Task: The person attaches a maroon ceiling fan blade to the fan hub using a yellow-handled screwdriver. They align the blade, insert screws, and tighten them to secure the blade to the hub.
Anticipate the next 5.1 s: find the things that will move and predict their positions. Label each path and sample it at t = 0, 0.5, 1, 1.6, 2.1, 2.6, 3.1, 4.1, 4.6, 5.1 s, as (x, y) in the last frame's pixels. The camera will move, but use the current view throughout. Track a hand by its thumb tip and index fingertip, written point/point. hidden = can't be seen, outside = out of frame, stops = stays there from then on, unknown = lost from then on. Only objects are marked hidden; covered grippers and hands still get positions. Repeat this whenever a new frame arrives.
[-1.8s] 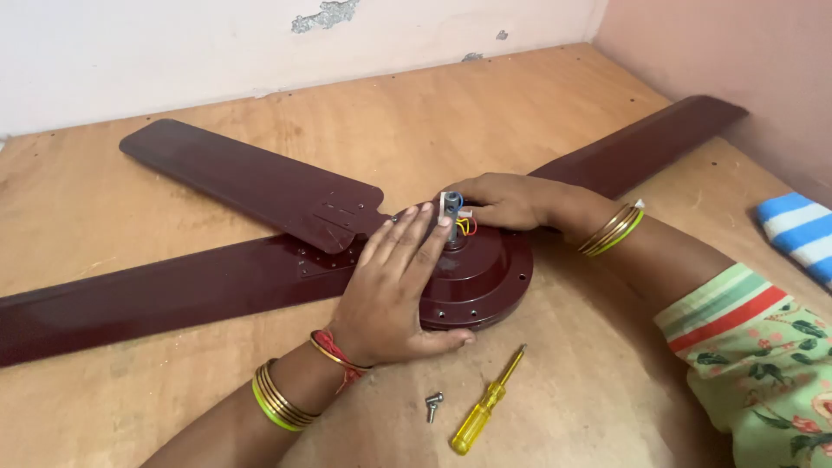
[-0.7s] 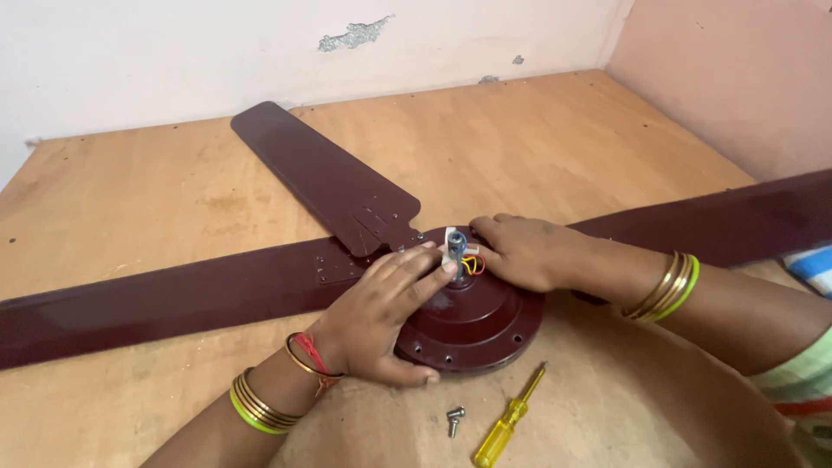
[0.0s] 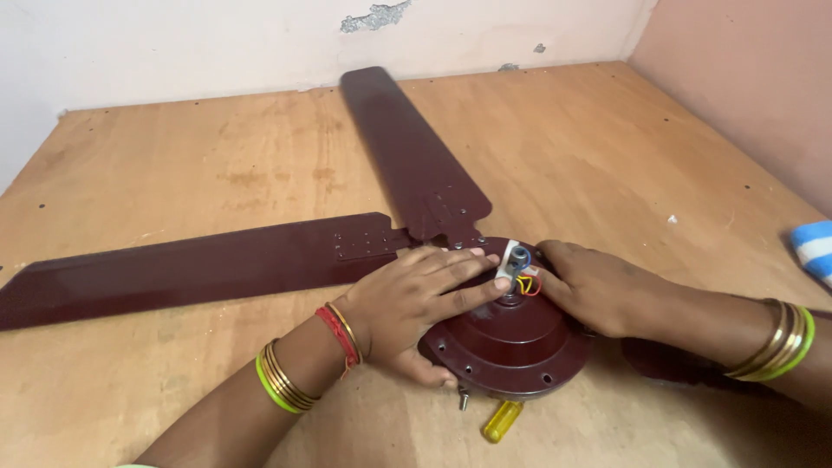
maroon fan hub with two blades: (510, 322) (564, 283) (576, 254) (557, 238) stops
yellow-handled screwdriver: (510, 409) (510, 409) (510, 409) (510, 409) (497, 368) (523, 279) (519, 283) (538, 253) (554, 201) (543, 194)
left hand: (452, 385)/(506, 280) (490, 314)/(516, 247) (498, 285)/(509, 226) (433, 259)/(429, 218) (447, 300)/(457, 265) (442, 391)/(460, 378) (460, 340)/(467, 333) (448, 318)/(468, 306) (461, 323)/(482, 316) (463, 328)/(485, 316)
right hand: (528, 269)/(535, 258) (604, 255)/(621, 261) (615, 229)/(627, 233) (542, 367)/(534, 334) (517, 367)/(511, 354) (525, 299)/(516, 276) (524, 307)/(517, 282) (533, 281)/(531, 265) (550, 210)/(573, 186) (545, 213)/(562, 174)

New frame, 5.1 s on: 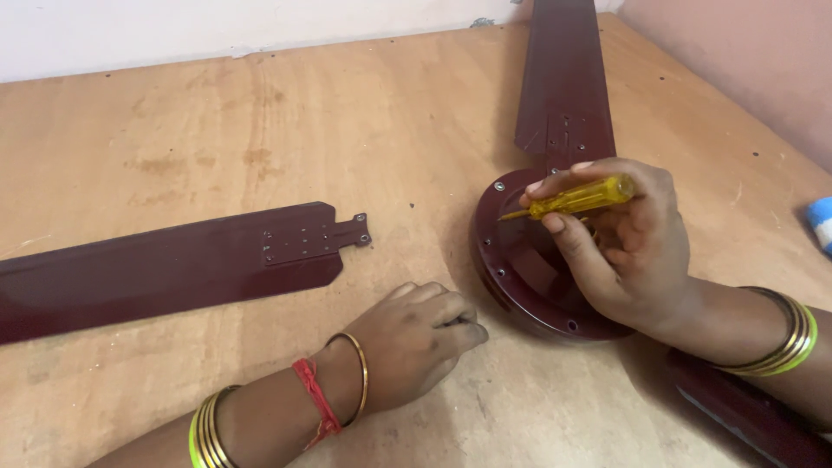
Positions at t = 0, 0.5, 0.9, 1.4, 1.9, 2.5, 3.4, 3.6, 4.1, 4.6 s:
maroon fan blade: (146, 273) (146, 273) (146, 273) (146, 273) (146, 273) (142, 293) (205, 300) (237, 314) (260, 316) (253, 303)
yellow-handled screwdriver: (567, 202) (559, 211) (557, 213) (563, 217) (557, 224) (558, 231) stops
left hand: (452, 355)/(478, 340) (455, 353)/(481, 336) (459, 350)/(486, 320) (462, 356)/(486, 308) (459, 340)/(467, 287) (363, 259)/(359, 225) (417, 275)/(408, 237) (456, 287)/(443, 244) (477, 294)/(467, 245) (411, 362)/(434, 207)
right hand: (557, 219)/(586, 172) (546, 224)/(573, 190) (545, 225)/(573, 190) (548, 229)/(578, 193) (549, 237)/(574, 195) (547, 242)/(573, 205) stops

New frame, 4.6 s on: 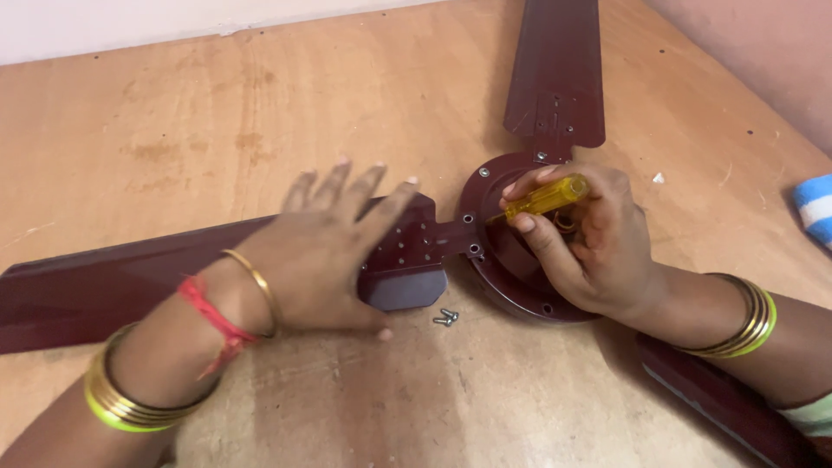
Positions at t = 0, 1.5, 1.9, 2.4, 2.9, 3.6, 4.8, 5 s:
maroon fan blade: (214, 264) (208, 289) (223, 287) (229, 290) (233, 291) (233, 276) (230, 257) (229, 253)
yellow-handled screwdriver: (537, 203) (537, 208) (550, 206) (557, 202) (548, 216) (508, 343) (487, 387) (487, 387)
left hand: (394, 334)/(417, 179) (346, 347)/(406, 237) (344, 341)/(408, 239) (348, 346)/(410, 236) (347, 344)/(413, 238) (348, 330)/(413, 233) (355, 321)/(420, 227) (358, 319)/(422, 227)
right hand: (526, 214)/(552, 175) (522, 219)/(555, 192) (530, 226)/(561, 196) (544, 228)/(569, 183) (533, 239)/(578, 164) (516, 362)/(544, 373) (482, 320)/(451, 289) (479, 323)/(461, 296)

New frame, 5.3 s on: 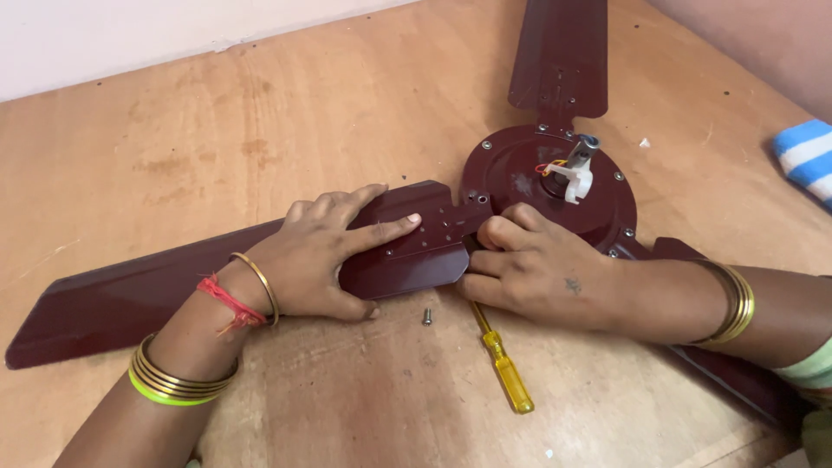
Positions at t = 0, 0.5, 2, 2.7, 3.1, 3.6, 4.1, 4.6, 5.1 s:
maroon fan blade: (234, 269) (241, 295) (246, 301) (242, 301) (245, 299) stops
left hand: (367, 317)/(420, 220) (366, 322)/(406, 228) (363, 336)/(411, 252) stops
right hand: (487, 297)/(471, 287) (519, 229)/(507, 217) (490, 227)/(472, 218) (479, 224)/(478, 219) (479, 225)/(479, 221) (483, 223)/(472, 219) (482, 223)/(470, 222) (488, 229)/(465, 225) (492, 230)/(468, 226)

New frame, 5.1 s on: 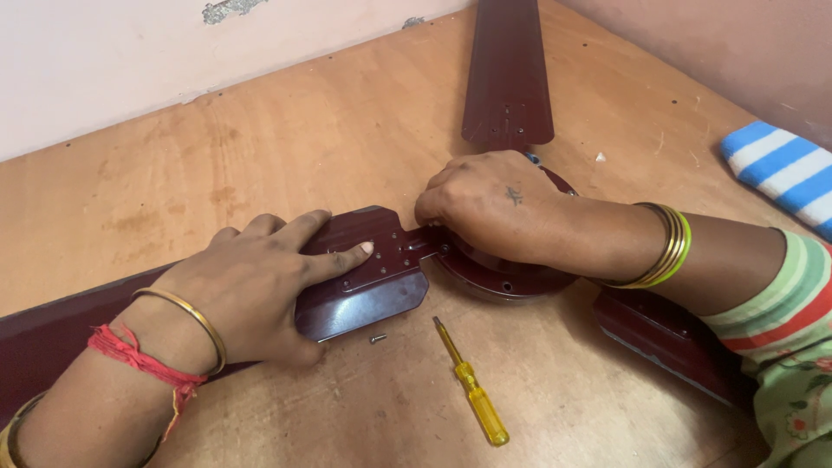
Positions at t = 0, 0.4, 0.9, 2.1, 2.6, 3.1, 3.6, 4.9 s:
right hand: (451, 223)/(425, 221) (424, 223)/(440, 217) (413, 215)/(430, 206) (434, 216)/(433, 215) (438, 214)/(420, 220) (442, 209)/(409, 199) (431, 218)/(419, 218) (437, 221)/(428, 221)

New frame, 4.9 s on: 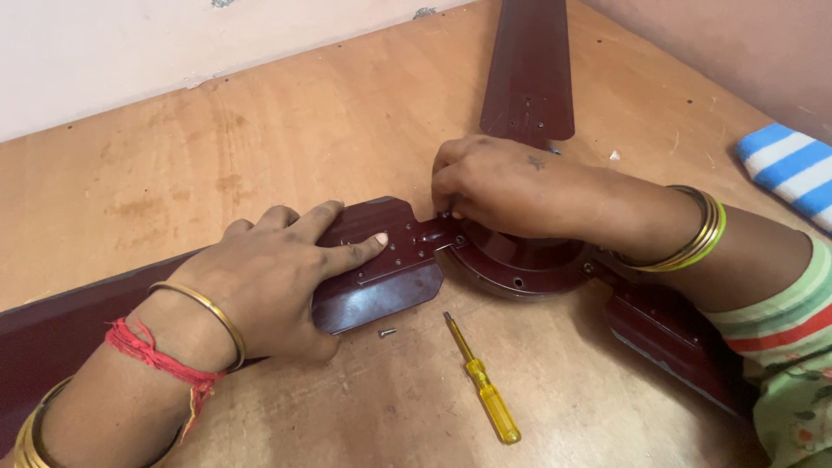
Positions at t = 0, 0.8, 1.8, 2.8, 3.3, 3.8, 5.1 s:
right hand: (449, 213)/(440, 213) (447, 217)/(451, 207) (426, 213)/(459, 204) (444, 203)/(440, 199) (435, 209)/(445, 197) (434, 212)/(447, 197) (434, 208)/(455, 200)

